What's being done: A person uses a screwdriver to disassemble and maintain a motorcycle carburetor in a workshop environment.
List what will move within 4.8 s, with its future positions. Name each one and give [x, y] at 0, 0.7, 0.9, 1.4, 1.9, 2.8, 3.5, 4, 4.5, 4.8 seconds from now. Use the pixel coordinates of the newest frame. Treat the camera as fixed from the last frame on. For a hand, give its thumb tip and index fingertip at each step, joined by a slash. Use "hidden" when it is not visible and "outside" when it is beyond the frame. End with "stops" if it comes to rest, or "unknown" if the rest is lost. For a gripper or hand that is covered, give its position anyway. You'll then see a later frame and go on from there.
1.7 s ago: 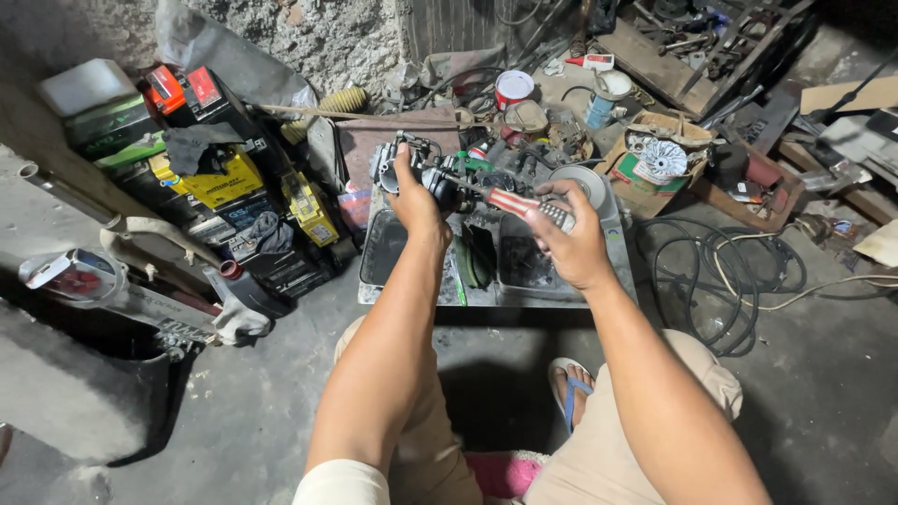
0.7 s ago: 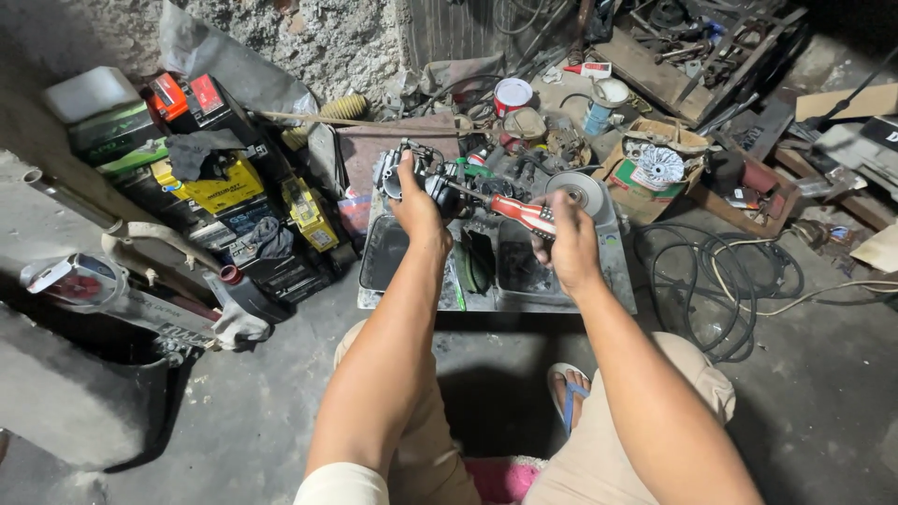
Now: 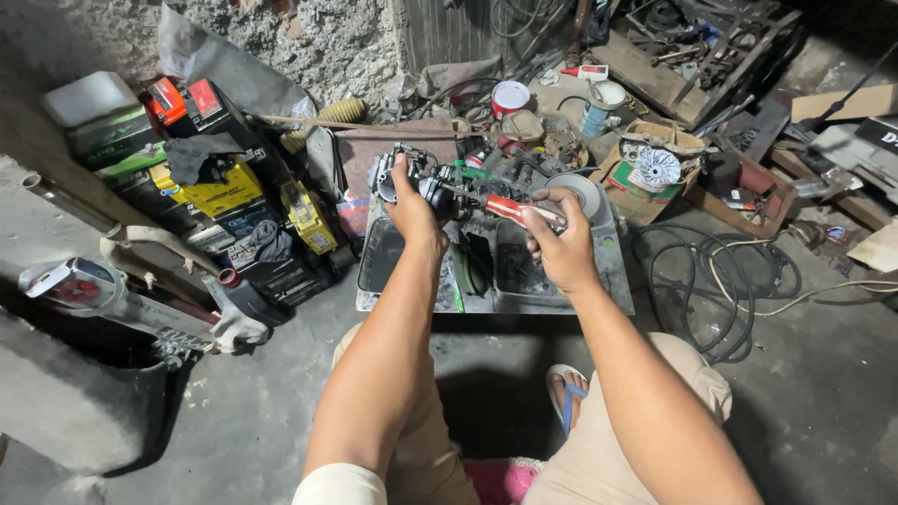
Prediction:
right hand: [530, 208]/[533, 199] [537, 203]/[530, 198] [532, 202]/[532, 199] [555, 194]/[525, 206] [538, 201]/[527, 198] [525, 211]/[539, 191] [532, 207]/[537, 190] [531, 207]/[533, 192] [546, 197]/[533, 198] [525, 209]/[541, 185]

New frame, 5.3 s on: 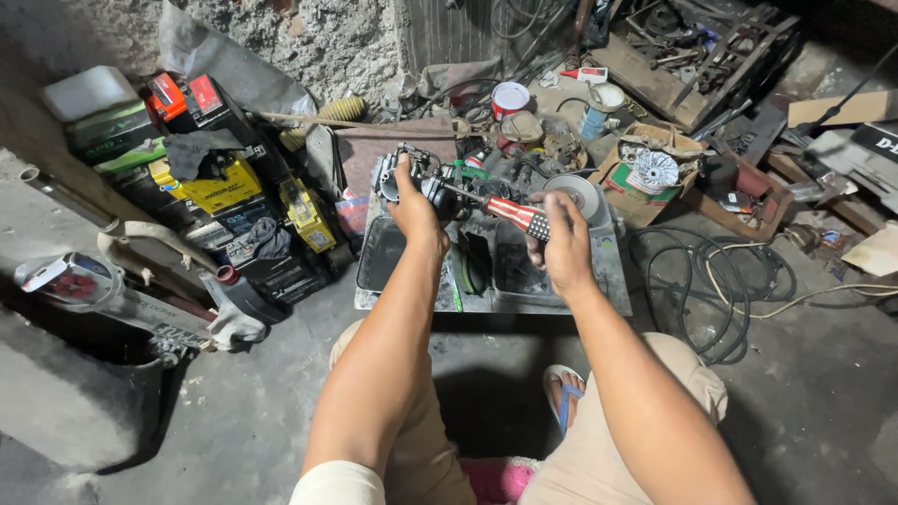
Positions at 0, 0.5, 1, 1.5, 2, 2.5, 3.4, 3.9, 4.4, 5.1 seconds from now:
right hand: [547, 197]/[531, 198] [538, 202]/[529, 200] [529, 206]/[536, 190] [534, 204]/[532, 201] [546, 199]/[531, 201] [525, 210]/[536, 193] [539, 199]/[526, 201] [540, 203]/[529, 196] [527, 208]/[539, 192] [520, 213]/[533, 195]

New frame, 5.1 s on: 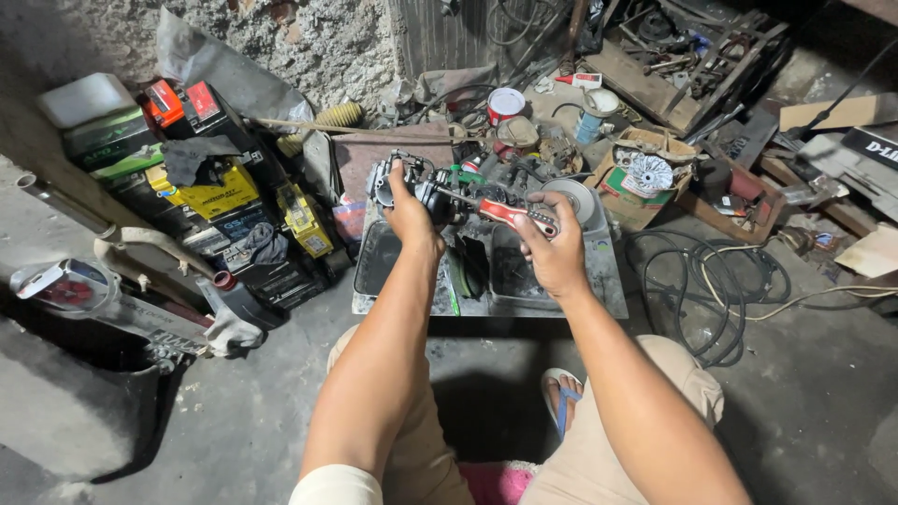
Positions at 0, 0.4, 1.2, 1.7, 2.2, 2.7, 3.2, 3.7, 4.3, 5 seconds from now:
right hand: [517, 217]/[530, 199] [518, 212]/[534, 195] [541, 206]/[523, 206] [539, 202]/[525, 203] [524, 211]/[533, 194] [529, 206]/[523, 202] [535, 204]/[521, 206] [539, 203]/[525, 204] [519, 210]/[532, 194] [534, 203]/[535, 196]

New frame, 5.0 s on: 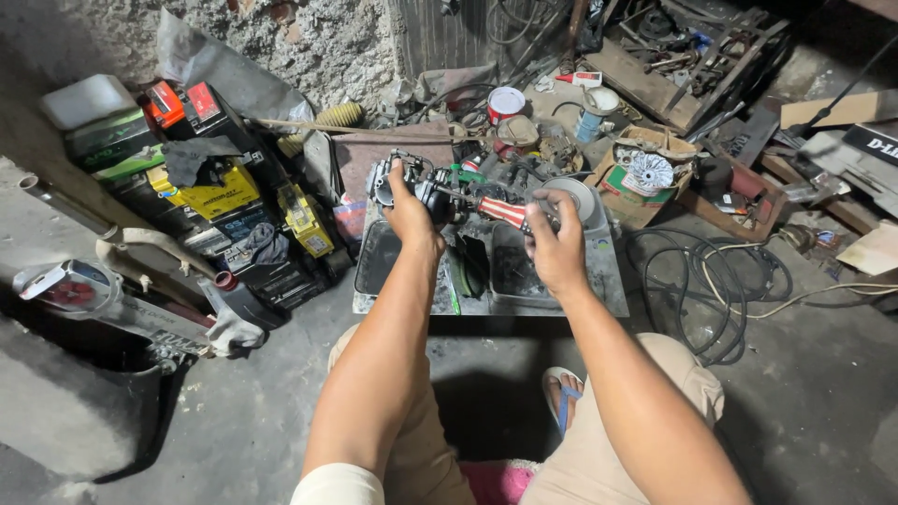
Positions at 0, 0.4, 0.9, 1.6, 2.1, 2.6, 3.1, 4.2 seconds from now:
right hand: [532, 202]/[533, 195] [538, 202]/[532, 198] [523, 208]/[535, 189] [537, 204]/[521, 205] [523, 211]/[533, 195] [521, 211]/[525, 201] stops

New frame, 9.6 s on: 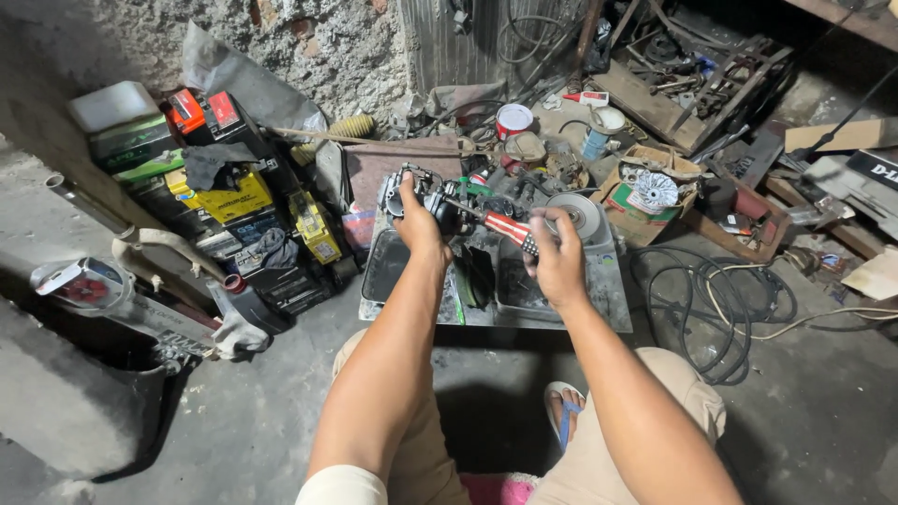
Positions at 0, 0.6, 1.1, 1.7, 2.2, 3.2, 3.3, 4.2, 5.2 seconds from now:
silver and black carburetor: [422, 201] [421, 203] [421, 199] [421, 198] [420, 198] [420, 199] [421, 199] [449, 204] [454, 208]
screwdriver with stars-and-stripes handle: [498, 223] [497, 222] [496, 221] [496, 220] [498, 219] [534, 188] [533, 192] [506, 209] [539, 230]
left hand: [406, 185]/[406, 217] [404, 185]/[404, 220] [404, 183]/[405, 216] [402, 184]/[405, 217] [401, 184]/[409, 216] [402, 173]/[415, 208] [405, 173]/[415, 209] [447, 183]/[442, 218] [444, 181]/[448, 213]
right hand: [535, 219]/[532, 211] [518, 225]/[541, 202] [519, 225]/[533, 214] [523, 220]/[531, 214] [525, 219]/[533, 215] [559, 205]/[555, 203] [519, 228]/[526, 207] [477, 209]/[486, 205] [526, 245]/[533, 247]

